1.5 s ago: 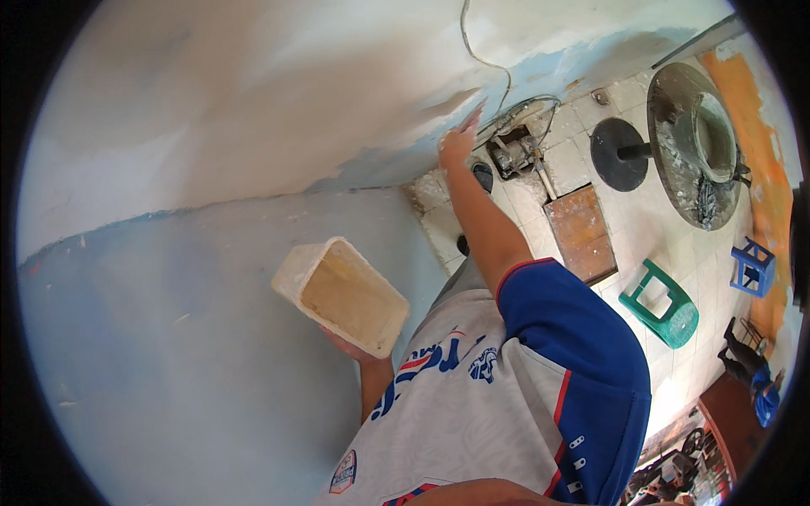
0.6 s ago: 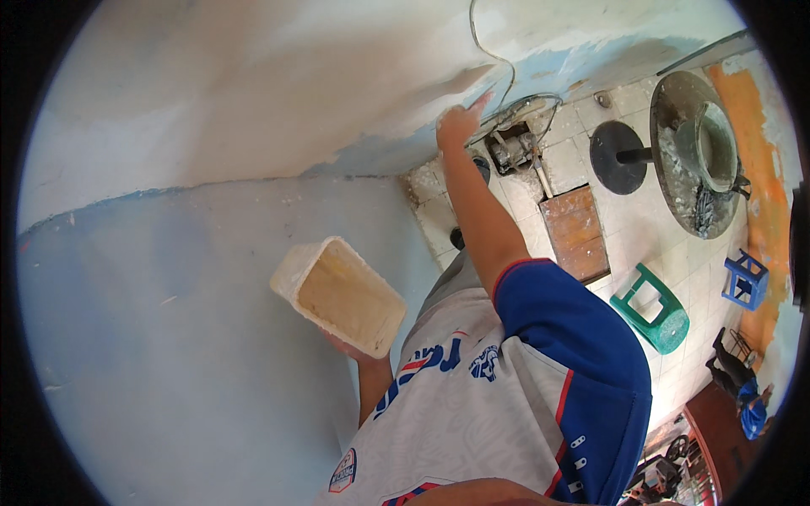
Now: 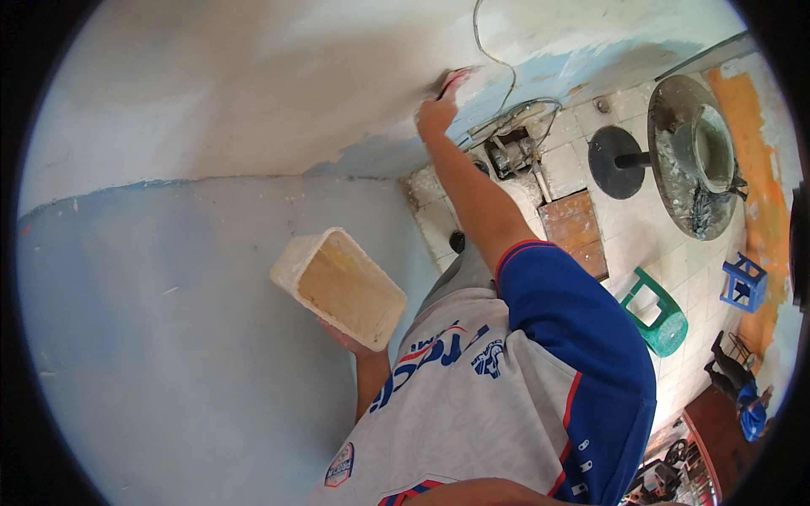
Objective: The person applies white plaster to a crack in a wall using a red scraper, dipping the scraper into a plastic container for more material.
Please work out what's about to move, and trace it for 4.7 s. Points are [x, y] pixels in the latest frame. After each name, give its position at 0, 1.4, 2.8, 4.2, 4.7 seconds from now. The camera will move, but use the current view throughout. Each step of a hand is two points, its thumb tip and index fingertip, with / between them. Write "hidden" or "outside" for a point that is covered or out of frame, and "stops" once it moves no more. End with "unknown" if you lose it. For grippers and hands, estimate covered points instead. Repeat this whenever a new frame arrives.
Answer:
cream plastic container: [338, 288] [340, 300] [403, 149] [412, 159] [426, 164]
red plaster scraper: [452, 83] [482, 107] [563, 203] [566, 245] [580, 232]
left hand: [322, 314]/[329, 284] [327, 325]/[334, 295] [356, 242]/[374, 161] [379, 253]/[382, 165] [411, 248]/[406, 180]
right hand: [441, 101]/[467, 78] [459, 118]/[485, 99] [585, 193]/[575, 165] [574, 223]/[555, 186] [601, 205]/[574, 166]

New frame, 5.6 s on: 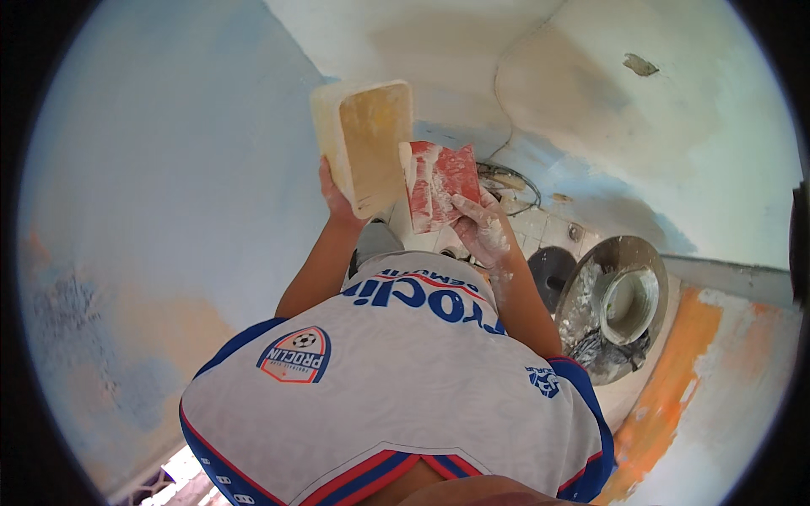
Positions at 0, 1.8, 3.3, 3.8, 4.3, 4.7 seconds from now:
cream plastic container: [364, 143] hidden hidden hidden hidden [306, 102]
red plaster scraper: [440, 185] [406, 118] [470, 128] [456, 139] [423, 156] [425, 105]
right hand: [457, 196]/[449, 176] [398, 114]/[431, 112] [453, 123]/[480, 122] [443, 133]/[467, 130] [408, 164]/[428, 149] [413, 140]/[442, 120]

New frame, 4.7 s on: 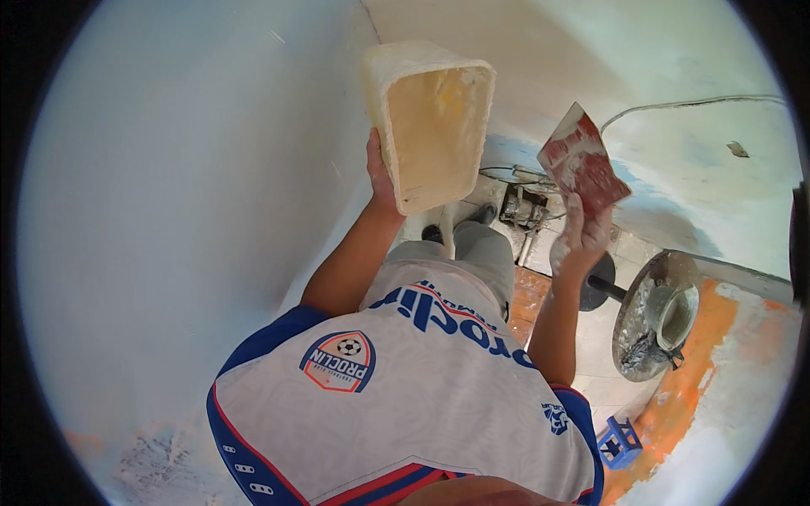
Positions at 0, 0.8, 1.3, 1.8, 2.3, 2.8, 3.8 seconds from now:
cream plastic container: [430, 126] [541, 179] [581, 230] [567, 245] [571, 244] [570, 231] [461, 141]
red plaster scraper: [582, 162] [606, 279] [624, 322] [591, 345] [598, 324] [582, 319] [561, 217]
left hand: [371, 130]/[422, 105] [472, 196]/[515, 162] [515, 256]/[562, 215] [514, 271]/[561, 240] [520, 271]/[557, 238] [523, 248]/[552, 223] [415, 139]/[453, 127]
right hand: [570, 199]/[596, 182] [615, 287]/[632, 270] [633, 328]/[649, 310] [601, 350]/[613, 323] [615, 335]/[616, 310] [594, 325]/[591, 297] [565, 227]/[567, 212]

